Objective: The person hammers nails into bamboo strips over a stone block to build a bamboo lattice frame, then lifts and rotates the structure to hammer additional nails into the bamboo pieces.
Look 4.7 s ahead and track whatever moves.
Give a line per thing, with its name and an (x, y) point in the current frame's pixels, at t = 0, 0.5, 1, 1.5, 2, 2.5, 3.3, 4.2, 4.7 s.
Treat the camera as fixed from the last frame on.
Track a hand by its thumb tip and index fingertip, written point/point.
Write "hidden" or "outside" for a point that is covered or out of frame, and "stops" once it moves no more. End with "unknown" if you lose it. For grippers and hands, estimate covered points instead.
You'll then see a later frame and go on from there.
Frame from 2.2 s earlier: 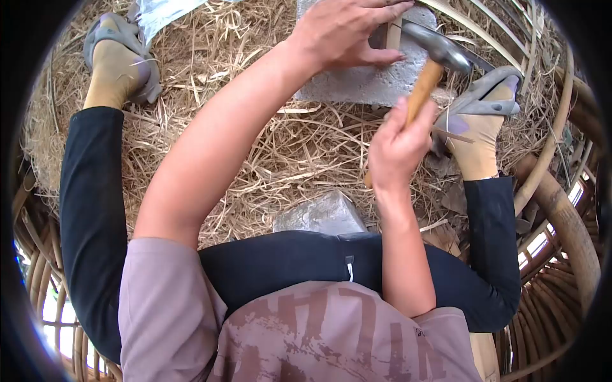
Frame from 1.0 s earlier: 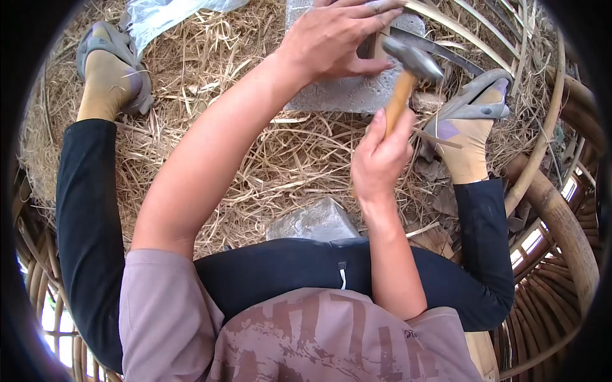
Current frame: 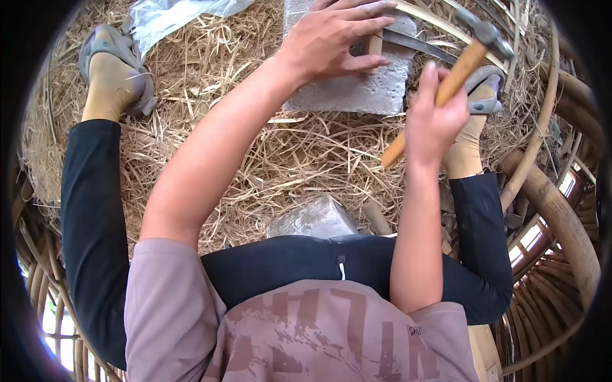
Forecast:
ball-peen hammer with wooden handle: (453, 82) (418, 49) (413, 50) (413, 50) (472, 49) (436, 92) (431, 86) (422, 78) (429, 87)
left hand: (385, 59)/(400, 12) (376, 46)/(380, 35) (376, 40)/(379, 33) (374, 41)/(393, 8) (383, 63)/(396, 12) (382, 69)/outside (373, 68)/outside (383, 72)/outside (378, 70)/outside
right hand: (429, 65)/(426, 80) (394, 36)/(397, 52) (397, 37)/(395, 50) (397, 36)/(396, 50) (459, 55)/(465, 59) (430, 77)/(457, 88) (430, 68)/(451, 79) stops

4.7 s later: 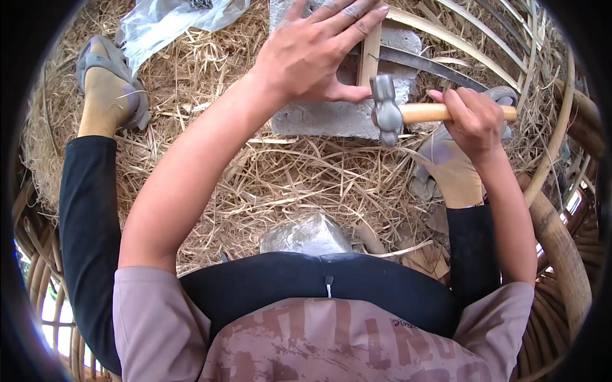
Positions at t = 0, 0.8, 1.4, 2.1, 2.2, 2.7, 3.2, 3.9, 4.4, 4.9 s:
ball-peen hammer with wooden handle: (430, 113) (441, 137) (441, 109) (433, 132) (434, 98) (437, 122) (432, 128) (446, 119) (421, 145) (409, 140)
right hand: (434, 96)/(454, 110) (435, 95)/(470, 108) (448, 78)/(469, 100) (440, 93)/(459, 105) (450, 88)/(465, 105) (445, 85)/(460, 99) (443, 94)/(460, 108) (458, 105)/(467, 110) (405, 158)/(388, 153) (395, 160)/(397, 159)

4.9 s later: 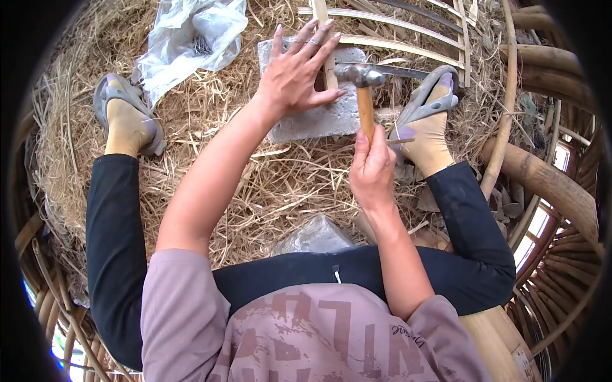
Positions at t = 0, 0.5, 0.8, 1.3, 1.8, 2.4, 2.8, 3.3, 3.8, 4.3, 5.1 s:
ball-peen hammer with wooden handle: (366, 117) (382, 119) (354, 118) (364, 119) (356, 123) (363, 123) (369, 121) (359, 128) (352, 124) (351, 127) (367, 124)
left hand: (342, 89)/(340, 33) (345, 90)/(332, 29) (343, 90)/(328, 28) (343, 88)/(330, 28) (344, 89)/(329, 29) (344, 91)/(332, 30) stops
right hand: (359, 132)/(362, 133) (366, 131)/(370, 126) (346, 133)/(350, 130) (350, 131)/(354, 129) (344, 133)/(341, 138) (356, 124)/(345, 129) (360, 126)/(350, 135) (348, 131)/(338, 139) (342, 129)/(330, 136) (334, 129)/(332, 135) (349, 128)/(350, 129)

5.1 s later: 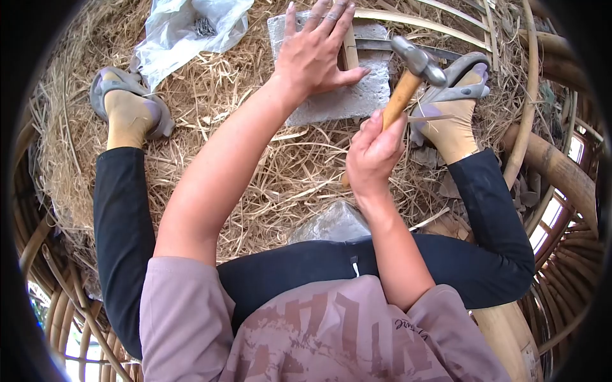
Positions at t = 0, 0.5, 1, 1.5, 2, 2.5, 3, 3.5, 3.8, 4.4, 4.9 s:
ball-peen hammer with wooden handle: (395, 107) (379, 106) (407, 114) (380, 100) (389, 109) (375, 102) (404, 114) (416, 121) (389, 103) stops
right hand: (375, 110)/(376, 111) (368, 109)/(370, 112) (383, 112)/(378, 114) (369, 110)/(365, 116) (365, 106)/(367, 113) (365, 112)/(370, 112) (372, 112)/(376, 114) (388, 114)/(386, 119) (376, 108)/(380, 111) (371, 107)/(376, 113) (371, 104)/(376, 106)

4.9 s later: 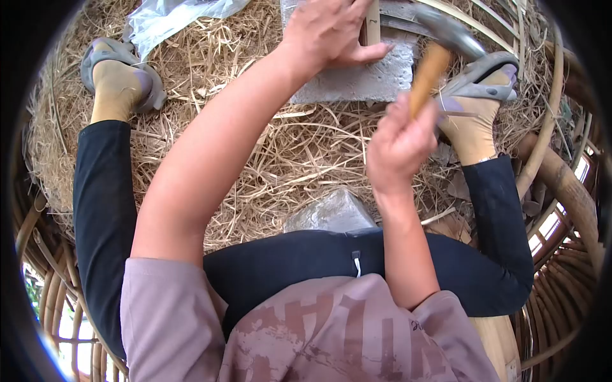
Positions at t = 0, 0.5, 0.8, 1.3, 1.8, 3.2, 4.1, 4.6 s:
ball-peen hammer with wooden handle: (421, 94) (437, 98) (399, 97) (383, 97) (413, 108) (421, 99) (399, 84) (415, 84)
right hand: (396, 89)/(400, 92) (429, 101)/(411, 104) (389, 98)/(376, 101) (375, 94)/(365, 102) (407, 98)/(388, 101) (393, 99)/(397, 97) (383, 96)/(390, 98) (404, 92)/(404, 99)

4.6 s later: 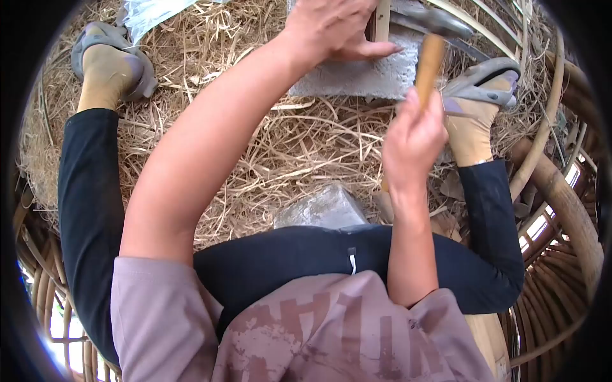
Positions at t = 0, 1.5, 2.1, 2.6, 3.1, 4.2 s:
ball-peen hammer with wooden handle: (423, 84) (453, 103) (506, 130) (512, 127) (518, 138) (570, 193)
bamboo lattice frame: (461, 13) (461, 13) (509, 14) (523, 6) hidden hidden
left hand: (401, 45)/outside (403, 41)/outside (362, 2)/(341, 10) outside/(350, 6) outside/(424, 8) unknown
right hand: (411, 90)/(410, 98) (450, 87)/(441, 98) (511, 116)/(498, 124) (517, 115)/(507, 123) (528, 118)/(513, 126) (596, 170)/(592, 164)

